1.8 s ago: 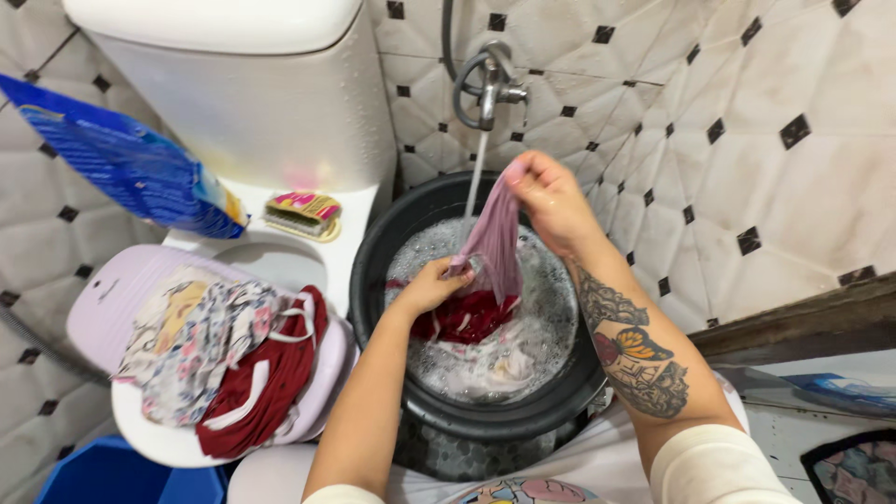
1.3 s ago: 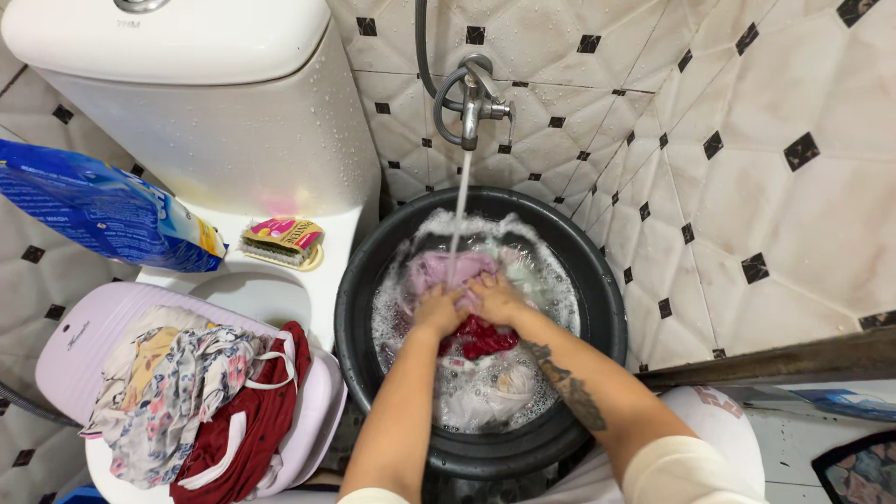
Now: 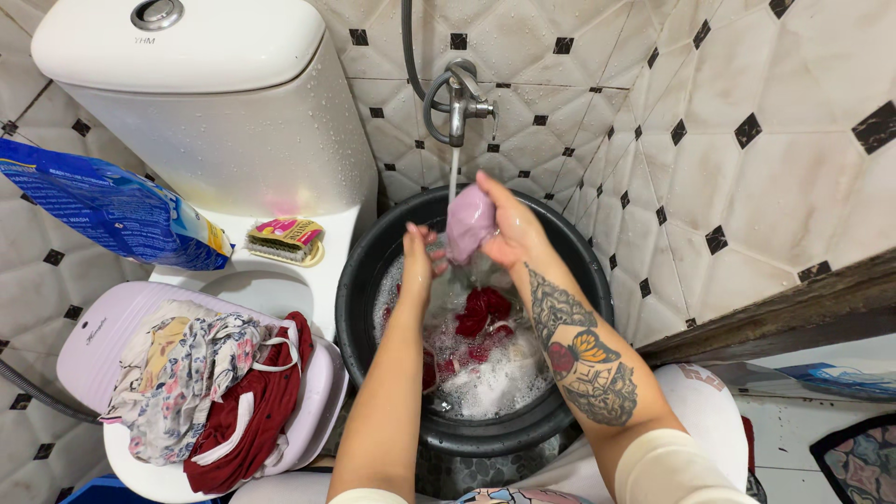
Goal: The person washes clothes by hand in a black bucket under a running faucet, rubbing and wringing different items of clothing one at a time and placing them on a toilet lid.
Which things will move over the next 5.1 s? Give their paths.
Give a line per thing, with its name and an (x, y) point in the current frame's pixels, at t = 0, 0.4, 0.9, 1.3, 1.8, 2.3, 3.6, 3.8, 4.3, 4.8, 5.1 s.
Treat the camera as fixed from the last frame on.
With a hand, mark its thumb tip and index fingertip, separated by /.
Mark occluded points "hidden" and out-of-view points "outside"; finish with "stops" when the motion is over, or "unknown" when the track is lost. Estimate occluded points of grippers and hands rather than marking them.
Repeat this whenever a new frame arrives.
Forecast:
pink garment: (469, 223) (470, 220) (476, 271) (483, 261) (514, 210) (468, 241) hidden hidden hidden (189, 329) (189, 329)
mint green garment: hidden (452, 294) (447, 316) (466, 284) (504, 219) (475, 262) (177, 371) (141, 390) stops
dusty pink garment: hidden hidden hidden hidden hidden hidden hidden hidden (446, 273) (437, 281) (432, 215)
grey patterned garment: hidden hidden hidden hidden hidden hidden hidden hidden hidden (482, 263) (497, 211)
left hand: (423, 229)/(435, 232) (439, 291)/(427, 283) (440, 321)/(434, 318) (453, 293)/(446, 291) (482, 261)/(473, 233) (457, 240)/(462, 239) (152, 383)/(106, 381) (213, 327)/(184, 313) (442, 304)/(440, 299) (432, 253)/(433, 261) (436, 182)/(425, 186)
right hand: (487, 174)/(473, 187) (483, 198)/(480, 178) (490, 292)/(497, 276) (469, 287)/(470, 282) (550, 186)/(543, 182) (481, 235)/(479, 245) (221, 328)/(210, 296) (386, 251)/(388, 242) (489, 291)/(483, 283) (470, 223)/(472, 213) (500, 135)/(508, 132)

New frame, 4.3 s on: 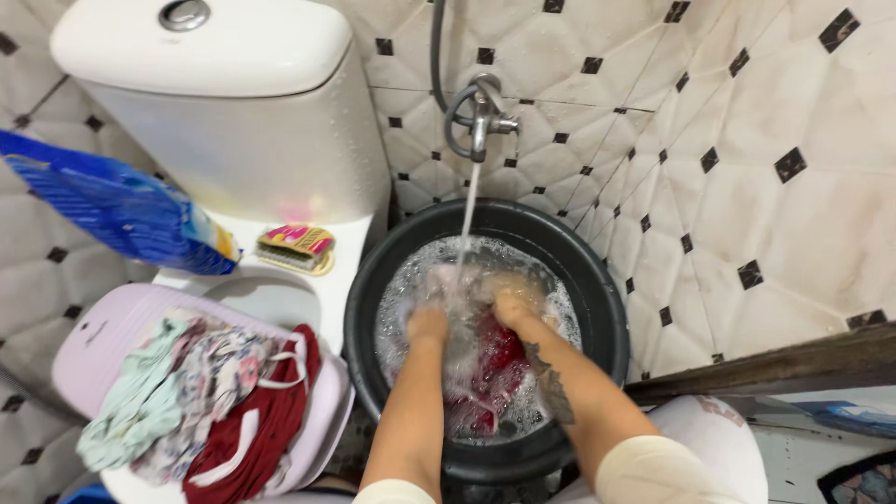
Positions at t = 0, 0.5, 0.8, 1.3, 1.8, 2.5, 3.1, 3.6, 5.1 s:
dusty pink garment: (448, 284) (439, 293) (439, 233) (458, 317) (448, 287) (486, 268) (491, 279) (458, 265) (99, 357)
grey patterned garment: hidden (486, 280) (506, 235) (488, 293) (491, 290) (496, 284) (490, 300) hidden hidden
left hand: (442, 316)/(441, 310) (436, 265)/(436, 272) (444, 201)/(432, 203) (442, 311)/(438, 312) (465, 284)/(457, 270) (495, 263)/(483, 226) (511, 272)/(513, 259) (452, 238)/(442, 236) (401, 295)/(403, 280)
right hand: (491, 305)/(485, 296) (476, 238)/(478, 228) (513, 158)/(521, 155) (480, 298)/(473, 293) (453, 289)/(450, 285) (518, 239)/(490, 247) (461, 312)/(462, 308) (443, 293)/(448, 267) (499, 301)/(504, 292)

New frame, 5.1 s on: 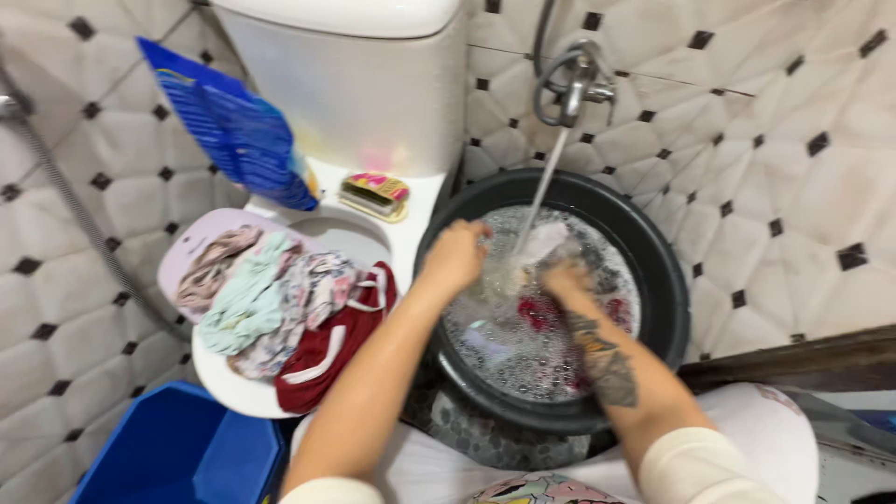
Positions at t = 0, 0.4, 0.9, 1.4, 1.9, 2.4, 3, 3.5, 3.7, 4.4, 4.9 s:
stained off-white garment: (546, 245) (521, 267) (549, 223) (542, 243) (524, 274) (513, 279) (540, 242) (510, 285) (517, 261) (565, 197) (521, 290)
left hand: (480, 250)/(482, 238) (506, 285)/(500, 264) (525, 253)/(517, 241) (502, 244)/(501, 237) (482, 212)/(503, 235) (499, 288)/(490, 282) (469, 227)/(469, 226) (500, 291)/(495, 289) (527, 228)/(524, 235) (511, 174)/(495, 166) (497, 294)/(500, 283)
right hand: (557, 279)/(562, 272) (537, 285)/(539, 273) (614, 150)/(616, 173) (569, 256)/(571, 254) (541, 253)/(540, 245) (536, 263)/(529, 255) (622, 206)/(608, 196) (518, 274)/(519, 274) (527, 233)/(520, 238) (640, 168)/(626, 169) (533, 276)/(533, 261)

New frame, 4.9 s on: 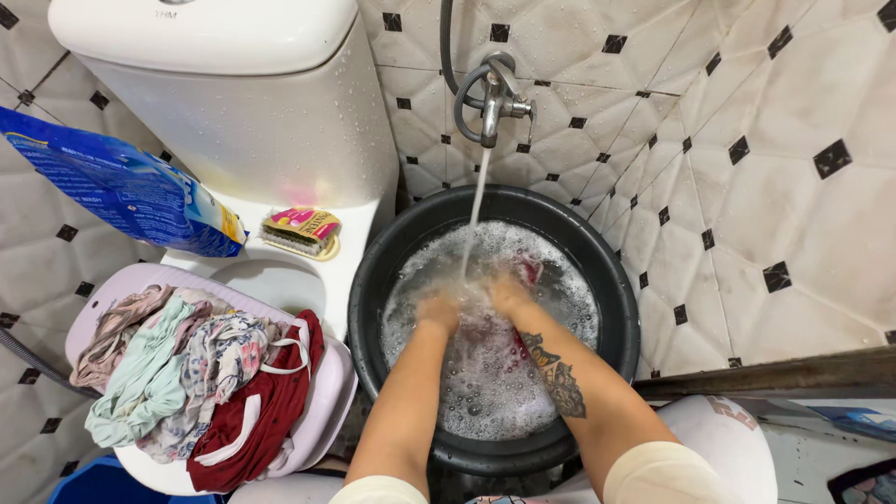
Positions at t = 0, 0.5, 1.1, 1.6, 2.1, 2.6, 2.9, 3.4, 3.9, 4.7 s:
stained off-white garment: (473, 301) (461, 259) (472, 279) (494, 331) (487, 342) (485, 282) (485, 246) (479, 299) (499, 243) (478, 262)
left hand: (449, 307)/(452, 294) (411, 216)/(418, 218) (423, 239)/(446, 236) (470, 255)/(481, 260) (475, 283)/(447, 278) (486, 279)/(481, 257) (420, 223)/(411, 228) (463, 305)/(454, 277) (482, 294)/(472, 266) (444, 235)/(457, 221)
right hand: (483, 286)/(483, 269) (521, 232)/(510, 233) (493, 227)/(482, 227) (474, 247)/(475, 256) (495, 289)/(500, 272) (502, 203)/(500, 183) (587, 175)/(597, 156) (492, 297)/(494, 285) (537, 217)/(534, 203) (514, 236)/(478, 243)

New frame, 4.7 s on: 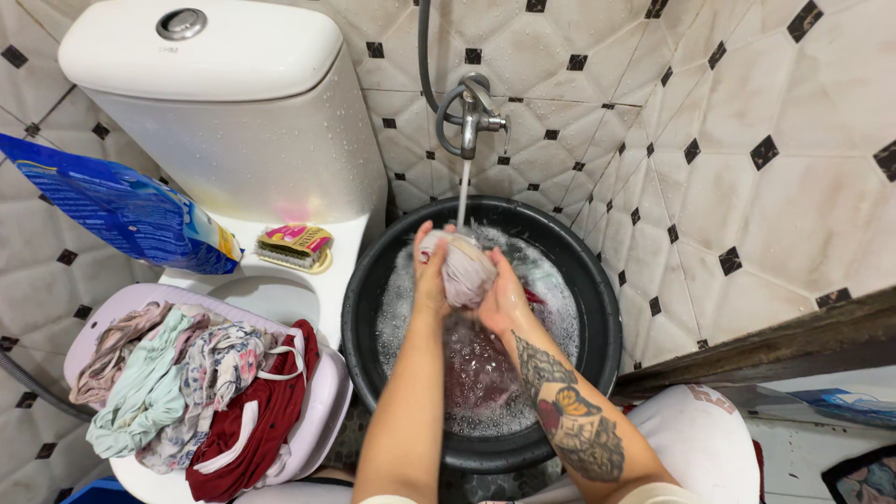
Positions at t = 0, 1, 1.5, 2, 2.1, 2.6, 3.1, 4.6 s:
stained off-white garment: (462, 266) (412, 265) (158, 386) (139, 385) stops
dark red shorts with lettering: (483, 371) (483, 371) (483, 371) (483, 371) (483, 371) (473, 364) (446, 320) (442, 341)
left hand: (431, 245)/(443, 231) (391, 244)/(390, 242) (169, 366)/(132, 356) (388, 306)/(386, 289) (430, 301)/(431, 288) (450, 310)/(439, 297) (420, 255)/(415, 251) (432, 276)/(399, 257)
right hand: (499, 244)/(465, 252) (442, 246)/(430, 239) (214, 333)/(208, 313) (486, 263)/(494, 249) (482, 276)/(496, 260) (464, 297)/(464, 294) (524, 201)/(537, 185) (528, 230)/(537, 251)

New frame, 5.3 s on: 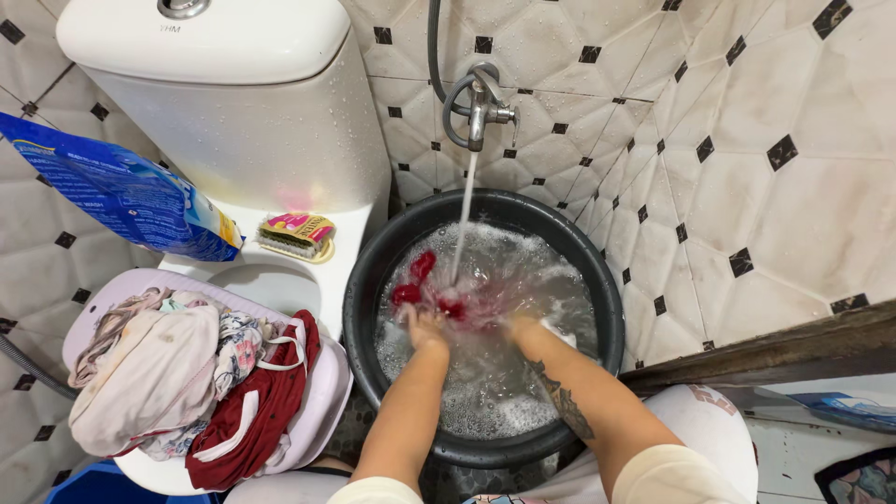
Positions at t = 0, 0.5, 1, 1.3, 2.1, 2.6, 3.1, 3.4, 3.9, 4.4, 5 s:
dark red shorts with lettering: (448, 297) (470, 292) (509, 255) (486, 255) (456, 326) (63, 294) (163, 328) (120, 338) stops
small lilac and teal cloth: (461, 360) (461, 360) (461, 360) (461, 360) (461, 360) (461, 360) (461, 360) (461, 360) (461, 360) (483, 302) hidden
left hand: (436, 349)/(437, 312) (472, 238)/(456, 223) (496, 265)/(487, 228) (485, 261)/(474, 242) (491, 294)/(472, 302) (20, 293)/(0, 269) (148, 358)/(121, 356) (257, 285)/(241, 265) (454, 353)/(447, 336) (465, 268)/(465, 278) (460, 341)/(470, 313)
right hand: (498, 319)/(494, 307) (448, 250)/(448, 232) (559, 213)/(539, 217) (509, 233)/(485, 232) (443, 372)/(443, 366) (178, 252)/(194, 189) (222, 274)/(232, 272) (448, 233)/(452, 232) (484, 322)/(488, 315) (482, 156)/(486, 135) (492, 242)/(492, 245)

